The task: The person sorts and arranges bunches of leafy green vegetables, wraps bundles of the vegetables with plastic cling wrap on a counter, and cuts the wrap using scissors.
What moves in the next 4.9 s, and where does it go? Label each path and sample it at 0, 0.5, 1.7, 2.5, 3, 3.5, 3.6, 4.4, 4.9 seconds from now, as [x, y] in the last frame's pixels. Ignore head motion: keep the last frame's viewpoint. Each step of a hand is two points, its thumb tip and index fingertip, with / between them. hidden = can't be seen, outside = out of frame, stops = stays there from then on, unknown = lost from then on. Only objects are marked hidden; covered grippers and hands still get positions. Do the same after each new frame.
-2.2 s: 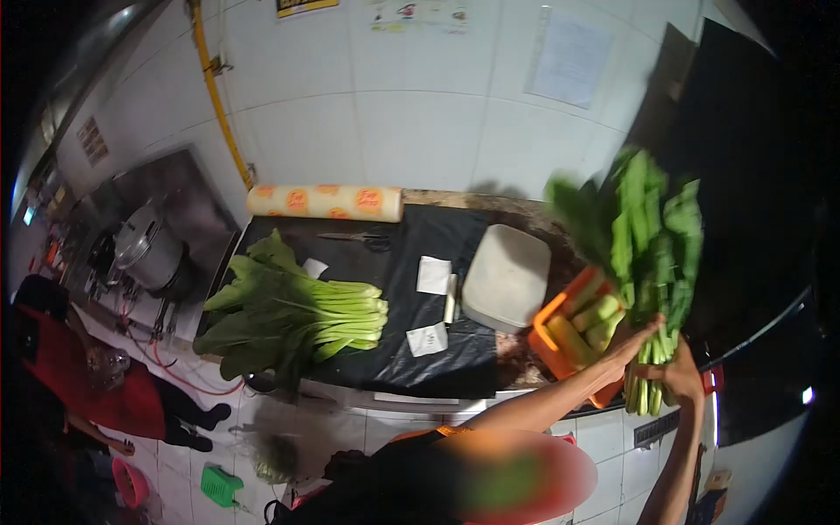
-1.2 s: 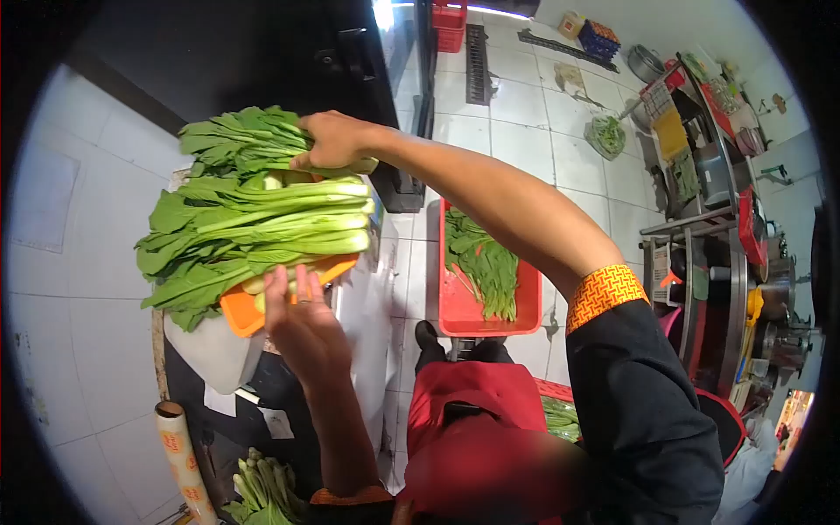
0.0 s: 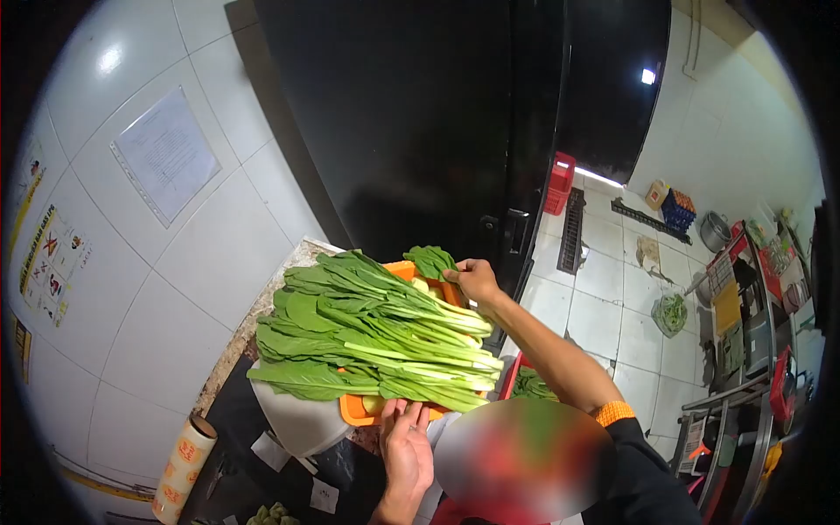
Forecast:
large bunch of leafy greens: [370, 339] [364, 332] [425, 353] hidden hidden hidden hidden hidden hidden
loose green leaf: [430, 261] [464, 242] [589, 351] hidden hidden hidden hidden hidden hidden
small bunch of leafy greens: hidden hidden hidden hidden hidden [501, 421] [503, 422] [513, 429] [511, 436]
left hand: [411, 408]/[403, 391] [491, 323]/[477, 285] [463, 320]/[460, 309] [523, 275]/[512, 252] [539, 430]/[538, 433] [517, 442]/[508, 438] [515, 442]/[504, 436] [515, 428]/[518, 430] [510, 437]/[514, 439]
right hand: [446, 270]/[452, 275] [474, 261]/[469, 256] [588, 380]/[584, 383] outside [550, 455]/[551, 455] [531, 460]/[535, 463] [532, 460]/[534, 463] [535, 456]/[530, 450] [564, 435]/[563, 429]

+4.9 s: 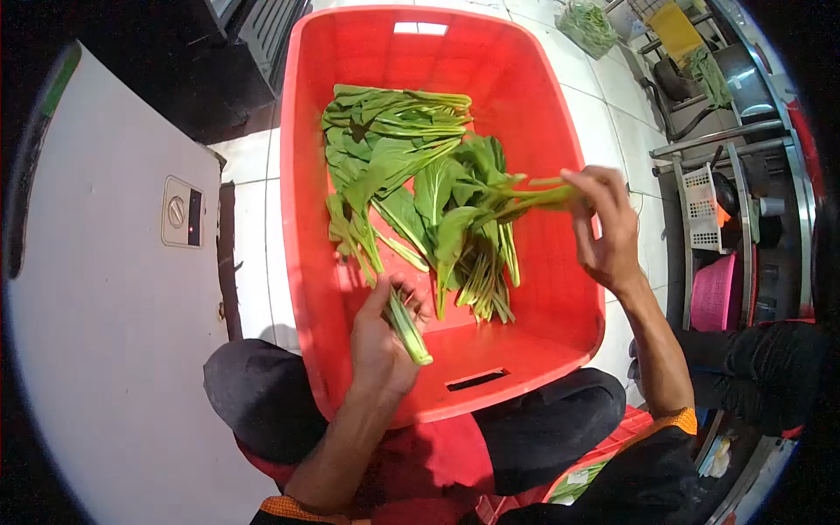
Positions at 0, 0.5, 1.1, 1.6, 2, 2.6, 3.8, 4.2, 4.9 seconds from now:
small bunch of leafy greens: [378, 273] [393, 271] [384, 253] [471, 248] [422, 206] [347, 163] [265, 183] [243, 182] [244, 196]
left hand: [376, 274]/[395, 276] [432, 289]/[446, 280] [409, 378]/[426, 348] [513, 432]/[523, 394] [491, 439]/[517, 397] [384, 413]/[407, 315] [257, 193]/[318, 169] [254, 205]/[305, 175] [227, 201]/[294, 168]
right hand: [577, 203]/[569, 174] [572, 280]/[560, 253] [403, 274]/[407, 263] [412, 238]/[415, 220] [379, 203]/[381, 187] [379, 230]/[373, 204] [499, 265]/[503, 253] [494, 275]/[503, 246] [437, 302]/[446, 299]

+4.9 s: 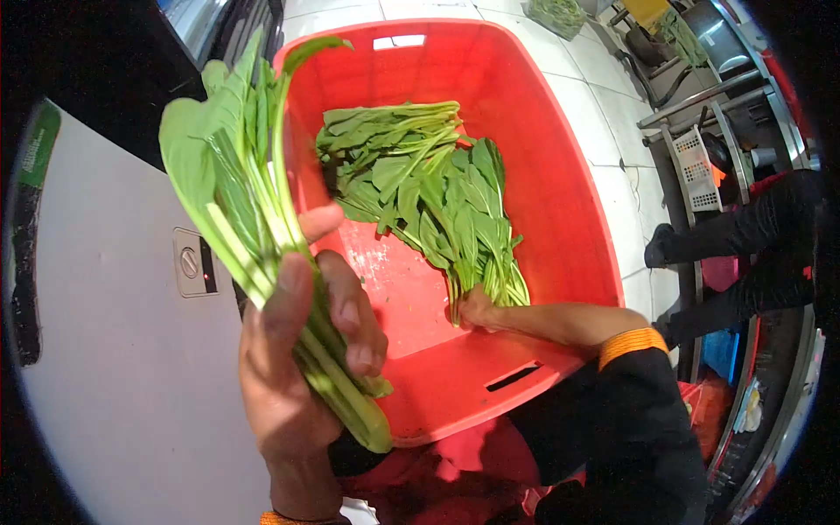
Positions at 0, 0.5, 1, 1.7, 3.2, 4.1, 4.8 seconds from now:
small bunch of leafy greens: [269, 243] [242, 254] [246, 236] [249, 200] [179, 264] [192, 287] [192, 294]
thin leafy green stalk: hidden hidden hidden hidden [419, 219] [405, 241] [381, 274]
long-stemmed green leaf: hidden hidden hidden hidden [366, 257] hidden [429, 263]
left hand: [267, 259]/[323, 211] [262, 281]/[312, 218] [247, 236]/[303, 199] [311, 227]/[318, 182] [187, 260]/[216, 214] [175, 259]/[198, 224] [177, 279]/[195, 239]
right hand: [459, 307]/[466, 304] [523, 243]/[525, 219] [493, 46]/[496, 38] [405, 302]/[393, 290] [473, 246]/[475, 236] [458, 326]/[462, 308] [410, 240]/[416, 238]

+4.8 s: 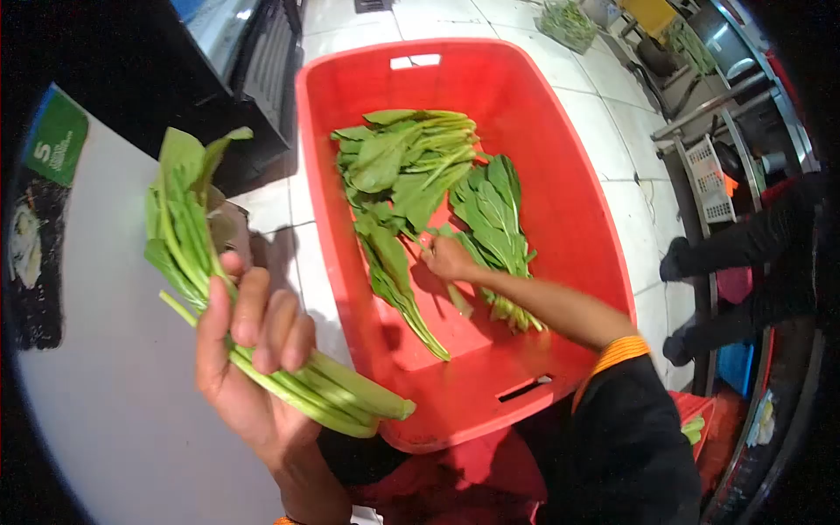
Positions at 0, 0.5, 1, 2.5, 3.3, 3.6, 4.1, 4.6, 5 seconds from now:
small bunch of leafy greens: [223, 295] hidden hidden [176, 299] [165, 293] [210, 283] [222, 275] [209, 289] [201, 261]
long-stemmed green leaf: [446, 278] [692, 309] hidden hidden hidden hidden hidden hidden hidden
short leafy green stalk: hidden hidden hidden [534, 191] [440, 179] [440, 179] [440, 179] hidden hidden
small two-leaf sprig: hidden hidden hidden hidden hidden [495, 245] [503, 221] [459, 131] [463, 97]
left hand: [209, 282]/[229, 247] [214, 311]/[247, 256] [237, 277]/[266, 275] outside/[401, 473] [232, 459]/[258, 368] [258, 408]/[278, 355] [265, 417]/[293, 338] [262, 386]/[281, 344] [286, 388]/[295, 335]
right hand: [428, 255]/[434, 253] [747, 356]/[745, 344] [720, 449]/[725, 443] [589, 220]/[591, 198] [493, 127]/[504, 136] [512, 283]/[522, 272] [552, 256]/[552, 247] [516, 90]/[509, 91] [500, 68]/[490, 63]

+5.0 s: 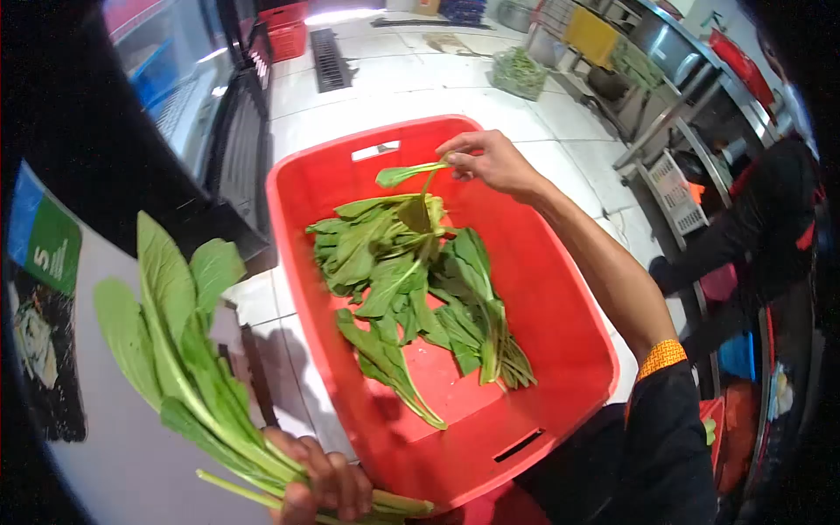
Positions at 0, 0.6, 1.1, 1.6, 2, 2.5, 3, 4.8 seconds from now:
small bunch of leafy greens: [217, 394] [246, 404] [285, 415] [219, 461] [230, 461] [367, 157] [424, 228] hidden
thick leafy green stalk: hidden hidden hidden [485, 324] [480, 321] [462, 271] [435, 287] hidden

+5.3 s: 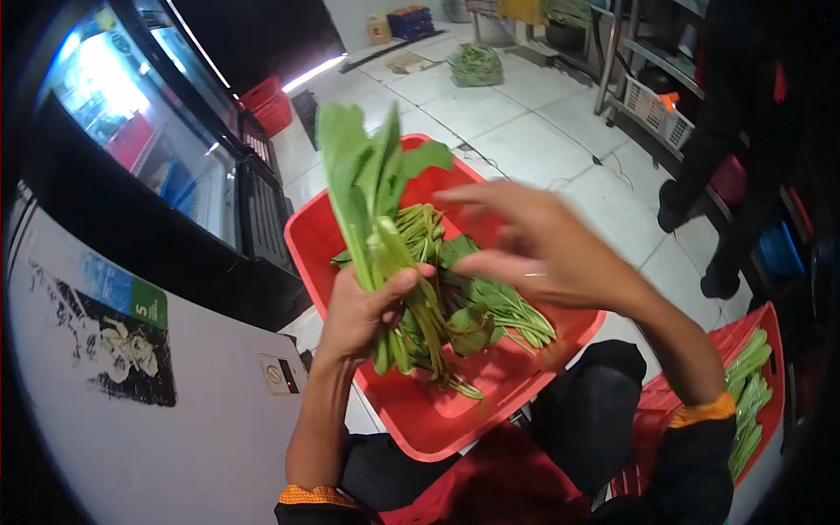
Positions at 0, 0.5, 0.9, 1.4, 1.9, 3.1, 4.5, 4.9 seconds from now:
small bunch of leafy greens: [367, 236] [309, 249] [352, 257] [338, 260] [336, 245] [339, 264] [342, 252] [353, 264]
thick leafy green stalk: [420, 295] [437, 270] [373, 182] hidden hidden hidden hidden hidden
left hand: [417, 271]/[414, 271] [319, 230]/[344, 236] [341, 235]/[374, 235] [328, 241]/[379, 236] [394, 252]/[383, 258] [340, 243]/[383, 237] [345, 241]/[360, 242] [357, 240]/[373, 246]
right hand: [493, 265]/[478, 211] [436, 212]/[449, 207] [428, 171]/[412, 149] [407, 306]/[386, 291] [360, 408]/[323, 379] [400, 315]/[393, 288] [376, 304]/[385, 270] [384, 317]/[384, 249]

